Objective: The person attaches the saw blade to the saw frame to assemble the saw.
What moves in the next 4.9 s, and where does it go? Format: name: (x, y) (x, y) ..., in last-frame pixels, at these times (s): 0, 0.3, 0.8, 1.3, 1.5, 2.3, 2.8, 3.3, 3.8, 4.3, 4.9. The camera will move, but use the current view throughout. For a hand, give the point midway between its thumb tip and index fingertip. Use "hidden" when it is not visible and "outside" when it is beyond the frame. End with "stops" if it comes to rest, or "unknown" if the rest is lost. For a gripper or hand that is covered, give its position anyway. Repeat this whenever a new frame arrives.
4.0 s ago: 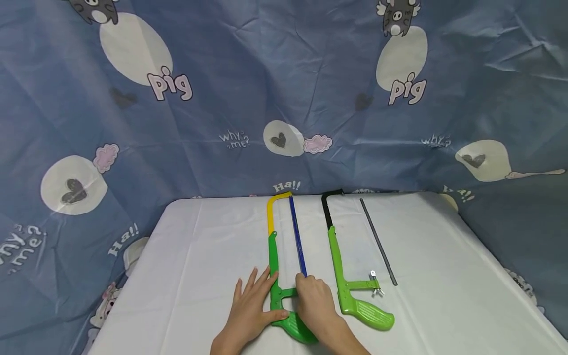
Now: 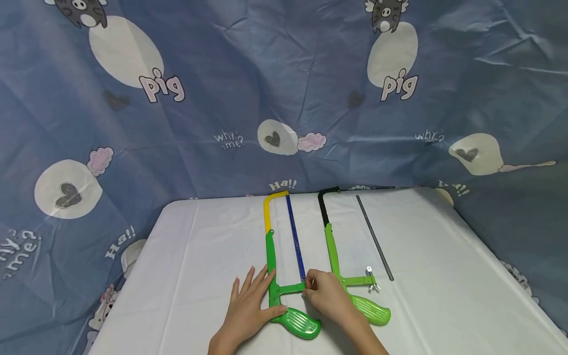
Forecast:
left hand: (275, 287) (275, 287) (276, 284) (285, 275) (290, 275) (312, 275) (329, 277) (339, 283) (345, 285) stops
right hand: (299, 292) (300, 293) (300, 287) (308, 270) (314, 268) (331, 261) (344, 259) (353, 259) (366, 256) (379, 255) (380, 264)

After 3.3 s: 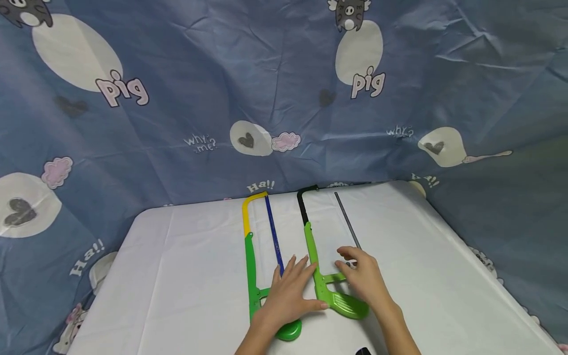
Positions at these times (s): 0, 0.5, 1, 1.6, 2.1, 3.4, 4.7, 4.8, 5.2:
gray saw blade: (352, 233) (352, 233) (352, 233) (352, 231) (352, 232) (348, 234) (338, 225) stops
right hand: (331, 257) (343, 253) (356, 250) (358, 259) (358, 262) (361, 265) (349, 250) stops

